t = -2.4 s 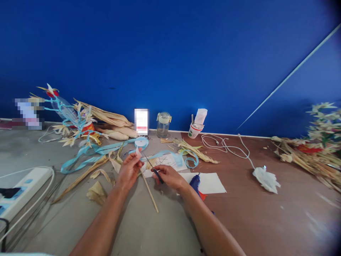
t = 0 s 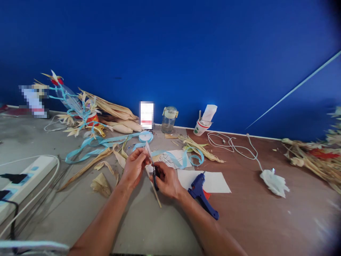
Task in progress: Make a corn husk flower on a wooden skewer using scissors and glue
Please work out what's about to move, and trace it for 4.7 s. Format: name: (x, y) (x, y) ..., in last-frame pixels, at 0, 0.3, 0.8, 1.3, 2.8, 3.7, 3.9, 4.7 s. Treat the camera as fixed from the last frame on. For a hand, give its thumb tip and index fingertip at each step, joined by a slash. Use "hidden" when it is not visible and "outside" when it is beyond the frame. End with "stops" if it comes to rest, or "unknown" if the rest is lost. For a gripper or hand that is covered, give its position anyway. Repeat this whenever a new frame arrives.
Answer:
black-handled scissors: (155, 173) (154, 173) (153, 173) (152, 174) (170, 154) (164, 158) (164, 157) (167, 155)
small pale corn husk piece: (148, 150) (148, 150) (148, 150) (147, 149) (144, 147) (151, 150) (153, 151) (156, 153)
left hand: (149, 152)/(146, 155) (149, 151)/(147, 156) (149, 151)/(147, 155) (148, 150)/(147, 155) (145, 149)/(145, 153) (153, 154)/(151, 157) (154, 155)/(151, 158) (157, 157)/(155, 152)
right hand: (152, 177)/(151, 166) (151, 178)/(150, 167) (151, 178)/(149, 169) (151, 178)/(148, 169) (169, 158)/(173, 150) (165, 153)/(163, 151) (154, 154)/(154, 152) (167, 153)/(165, 151)

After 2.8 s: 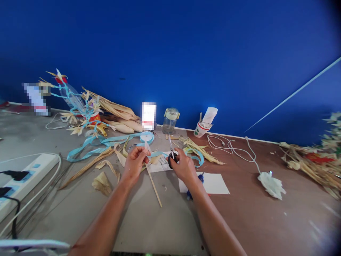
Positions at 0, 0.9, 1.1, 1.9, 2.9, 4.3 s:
small pale corn husk piece: (147, 147) (154, 151) (156, 151) (158, 153) (160, 157) (160, 158)
left hand: (148, 149)/(148, 153) (155, 154)/(153, 157) (156, 155)/(154, 158) (159, 157)/(157, 152) (159, 162)/(161, 153) (160, 163)/(160, 155)
right hand: (170, 158)/(174, 150) (167, 153)/(165, 152) (156, 154)/(156, 153) (168, 154)/(166, 152) (163, 158)/(166, 160) (160, 161)/(162, 163)

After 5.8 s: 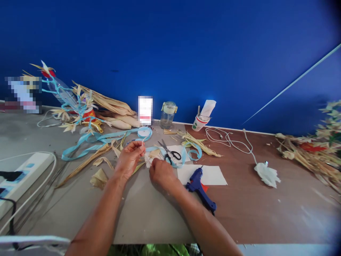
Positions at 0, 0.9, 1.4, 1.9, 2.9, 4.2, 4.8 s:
wooden skewer: hidden (154, 151) (179, 150) (155, 149) (155, 167) (157, 182) (157, 182)
small pale corn husk piece: (143, 142) (155, 153) (154, 152) (154, 152) (140, 140) (147, 141) (147, 142)
left hand: (145, 147)/(142, 145) (158, 154)/(155, 156) (151, 152)/(148, 154) (158, 153)/(153, 157) (142, 144)/(140, 145) (149, 149)/(147, 149) (148, 146)/(146, 149)
right hand: (153, 167)/(153, 166) (157, 151)/(158, 162) (176, 139)/(179, 157) (156, 149)/(155, 163) (151, 166)/(149, 167) (171, 158)/(172, 154) (171, 161)/(173, 153)

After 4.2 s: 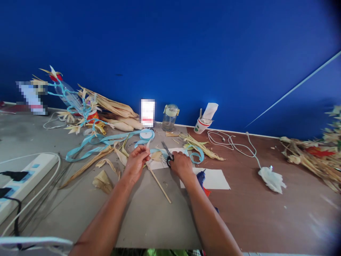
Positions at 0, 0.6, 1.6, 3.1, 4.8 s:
black-handled scissors: (169, 155) (170, 157) (168, 150) (154, 158) (155, 158)
right hand: (172, 161)/(174, 156) (172, 163)/(175, 156) (164, 151)/(165, 149) (151, 160)/(152, 159) (154, 160)/(152, 159)

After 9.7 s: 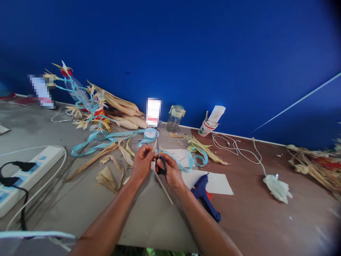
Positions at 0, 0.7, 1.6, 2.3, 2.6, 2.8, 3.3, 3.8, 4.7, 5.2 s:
small pale corn husk piece: (155, 146) (154, 145) (156, 144) (160, 148) (164, 153) hidden hidden hidden hidden hidden
left hand: (156, 151)/(153, 152) (154, 149)/(152, 150) (156, 150)/(153, 148) (159, 151)/(155, 148) (165, 156)/(161, 152) (162, 155)/(160, 153) (156, 147)/(156, 150) (118, 146)/(121, 145) (102, 155)/(106, 155) (99, 148)/(99, 148)
right hand: (158, 160)/(156, 159) (162, 156)/(162, 153) (168, 161)/(167, 157) (166, 152)/(163, 154) (165, 154)/(167, 159) (170, 152)/(172, 155) (167, 153)/(168, 156) (167, 153)/(168, 158) (165, 155)/(166, 160) (164, 155)/(165, 160)

